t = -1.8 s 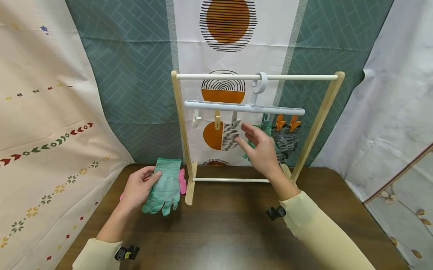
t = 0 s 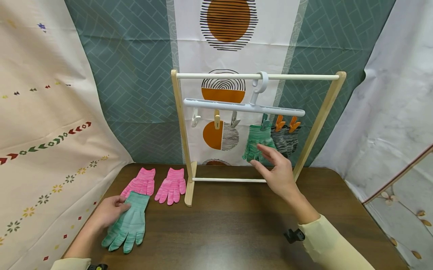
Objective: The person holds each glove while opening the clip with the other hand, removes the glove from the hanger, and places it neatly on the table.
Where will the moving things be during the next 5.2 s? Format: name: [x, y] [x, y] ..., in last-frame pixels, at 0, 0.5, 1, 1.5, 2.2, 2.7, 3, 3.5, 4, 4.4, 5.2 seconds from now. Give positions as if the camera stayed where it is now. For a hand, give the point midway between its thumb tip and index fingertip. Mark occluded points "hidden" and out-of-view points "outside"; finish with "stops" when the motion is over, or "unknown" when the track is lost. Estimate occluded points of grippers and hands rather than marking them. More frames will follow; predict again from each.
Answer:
green knit glove: [258, 142] [258, 142] [258, 142] [258, 142] [258, 142] [258, 142] [258, 142] [258, 142] [258, 142] [258, 142] [250, 152]
left hand: [125, 203] [121, 209] [122, 209] [123, 195] [146, 176] [171, 175] [183, 172] [198, 170] [207, 166] [219, 157] [239, 140]
right hand: [253, 154] [261, 152] [268, 146] [272, 141] [271, 134] [266, 128] [263, 125] [262, 121] [259, 122] [258, 123] [257, 125]

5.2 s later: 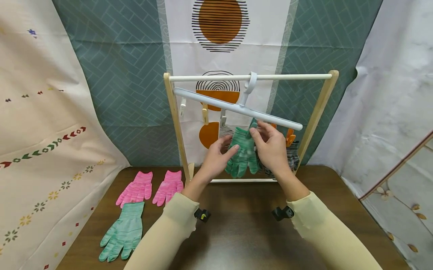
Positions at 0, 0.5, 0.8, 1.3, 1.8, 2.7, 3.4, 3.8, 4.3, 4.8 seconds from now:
green knit glove: [243, 153] [242, 156] [242, 157] [246, 157] [247, 156] [248, 159] [236, 167] [230, 172] [220, 176] [212, 179]
pale blue clip hanger: [239, 110] [240, 110] [241, 110] [245, 111] [246, 111] [247, 111] [253, 110] stops
left hand: [234, 140] [239, 145] [240, 145] [242, 144] [242, 146] [239, 148] [228, 156] [222, 160] [212, 165] [202, 168]
right hand: [252, 125] [252, 124] [253, 122] [255, 122] [256, 121] [258, 121] [262, 120] [265, 121] stops

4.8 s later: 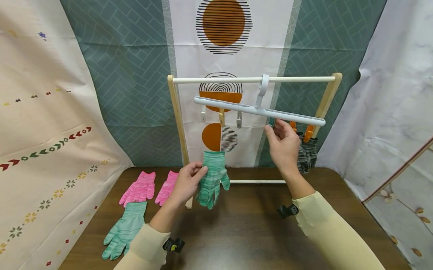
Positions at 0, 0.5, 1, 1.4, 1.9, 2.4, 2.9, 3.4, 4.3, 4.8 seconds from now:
green knit glove: [213, 178] [205, 180] [198, 185] [192, 188] [187, 193] [181, 201] [178, 206] [172, 216] [171, 223] [170, 228]
left hand: [204, 169] [197, 170] [190, 173] [184, 176] [178, 183] [173, 191] [170, 196] [167, 203] [161, 209] [159, 210]
right hand: [269, 122] [268, 123] [270, 125] [272, 128] [274, 134] [276, 141] [273, 148] [268, 155] [273, 160] [279, 159]

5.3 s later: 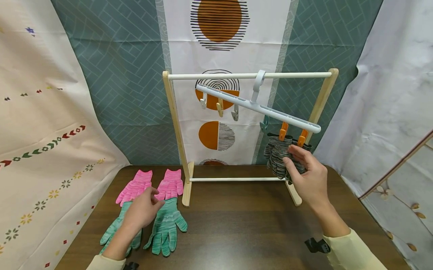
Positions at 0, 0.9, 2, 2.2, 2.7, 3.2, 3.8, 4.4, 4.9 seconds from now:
gray striped knit glove: [277, 155] [277, 155] [277, 155] [277, 155] [277, 155] [277, 155] [277, 155] [269, 168] [271, 169]
left hand: [158, 198] [177, 186] [186, 189] [186, 188] [194, 185] [213, 173] [237, 159] [258, 145] [263, 144]
right hand: [286, 153] [291, 145] [279, 124] [279, 124] [276, 126] [275, 128] stops

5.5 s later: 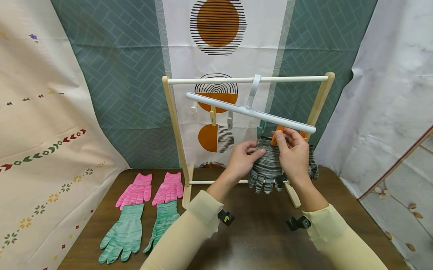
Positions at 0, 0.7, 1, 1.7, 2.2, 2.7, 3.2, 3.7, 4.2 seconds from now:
gray striped knit glove: [266, 167] [266, 167] [266, 167] [263, 169] [256, 172] [248, 176] [239, 179] [230, 184] [223, 189]
left hand: [262, 148] [261, 149] [261, 150] [257, 152] [250, 155] [242, 159] [231, 163] [222, 168] [214, 173]

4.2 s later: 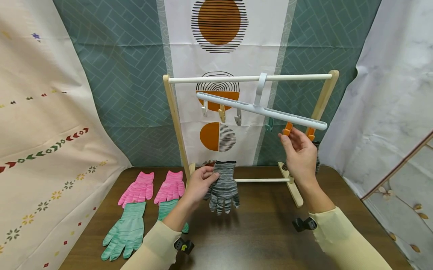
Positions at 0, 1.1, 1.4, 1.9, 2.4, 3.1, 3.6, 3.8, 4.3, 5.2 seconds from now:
gray striped knit glove: [223, 187] [211, 200] [209, 204] [206, 211] [207, 217] [206, 219] [207, 220] stops
left hand: [216, 172] [203, 184] [201, 187] [199, 194] [200, 200] [198, 201] [197, 202] [197, 202] [199, 204] [196, 194]
right hand: [284, 131] [284, 141] [285, 146] [282, 155] [277, 165] [290, 165] [307, 155] [316, 151] [313, 145] [307, 137]

